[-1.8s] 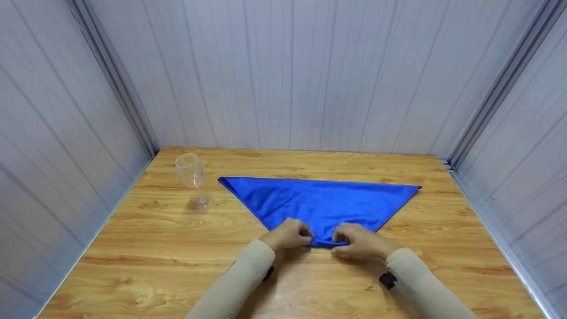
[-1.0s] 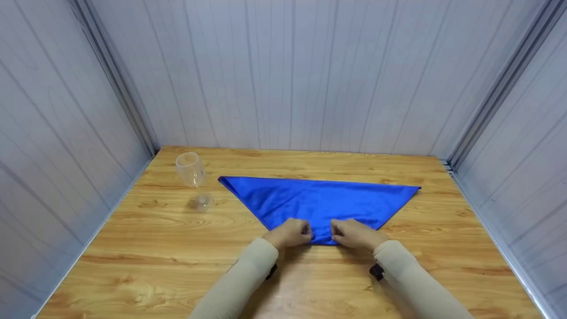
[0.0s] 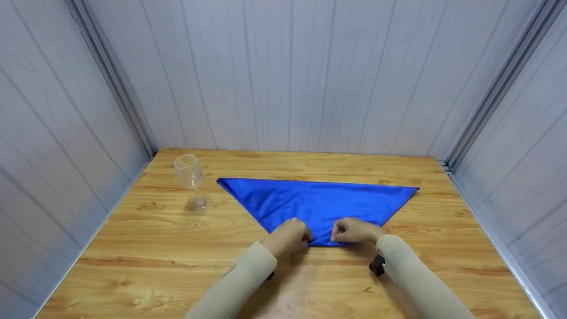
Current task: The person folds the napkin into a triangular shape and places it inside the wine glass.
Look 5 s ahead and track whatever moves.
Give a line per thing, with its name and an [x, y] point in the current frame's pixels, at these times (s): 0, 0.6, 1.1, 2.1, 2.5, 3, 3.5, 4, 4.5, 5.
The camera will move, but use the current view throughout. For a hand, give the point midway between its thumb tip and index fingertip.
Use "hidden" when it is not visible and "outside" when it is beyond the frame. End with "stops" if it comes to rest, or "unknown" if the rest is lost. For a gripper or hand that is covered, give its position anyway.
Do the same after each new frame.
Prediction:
left hand: [307, 240] [306, 240] [305, 232] [304, 227] [303, 227] [303, 228] [302, 230] [301, 239] [301, 231] [299, 225]

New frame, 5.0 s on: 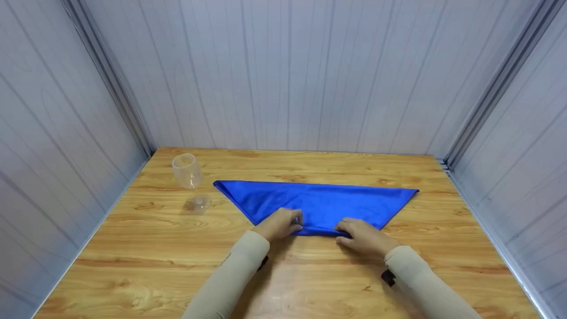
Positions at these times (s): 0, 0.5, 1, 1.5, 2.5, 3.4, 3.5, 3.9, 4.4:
left hand: [298, 224] [298, 224] [297, 224] [298, 225] [298, 243] [296, 227] stops
right hand: [332, 235] [332, 226] [332, 223] [337, 227] [337, 242] [337, 242] [338, 241] [337, 233] [337, 226]

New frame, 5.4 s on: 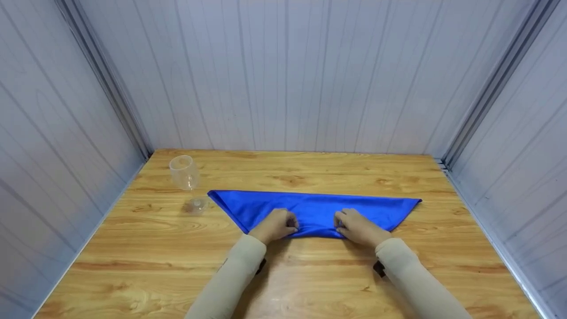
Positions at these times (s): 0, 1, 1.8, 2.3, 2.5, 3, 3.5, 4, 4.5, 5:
left hand: [294, 228] [295, 240] [294, 227] [292, 227] [292, 227] [291, 226] [291, 226] [290, 225] [294, 233] [292, 240]
right hand: [333, 227] [335, 240] [336, 237] [336, 235] [336, 233] [335, 224] [335, 224] [337, 224] [335, 230] [337, 238]

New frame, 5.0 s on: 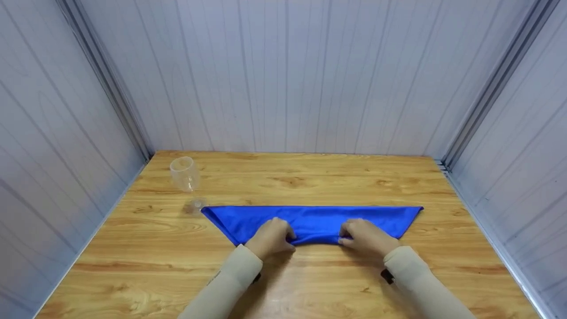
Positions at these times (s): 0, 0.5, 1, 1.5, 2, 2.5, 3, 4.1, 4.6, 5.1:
left hand: [292, 242] [290, 235] [288, 229] [288, 225] [287, 227] [288, 227] [289, 227] [290, 240] [290, 231] [288, 228]
right hand: [337, 239] [337, 240] [338, 238] [337, 232] [335, 227] [334, 225] [335, 227] [337, 238] stops

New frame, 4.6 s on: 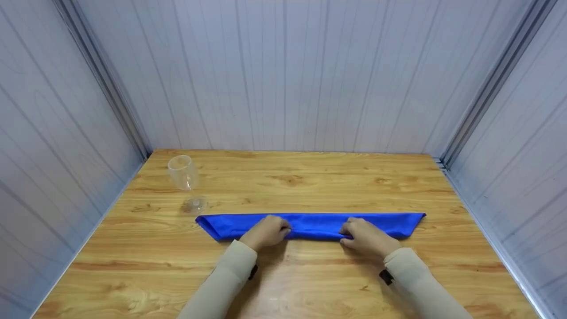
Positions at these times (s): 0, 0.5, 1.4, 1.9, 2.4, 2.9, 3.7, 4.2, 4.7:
left hand: [289, 230] [286, 227] [286, 227] [287, 226] [284, 227] [286, 233] [283, 221] [279, 217] [280, 216]
right hand: [337, 238] [338, 236] [339, 224] [338, 226] [338, 229] [339, 231] [339, 232] [338, 231] [341, 224]

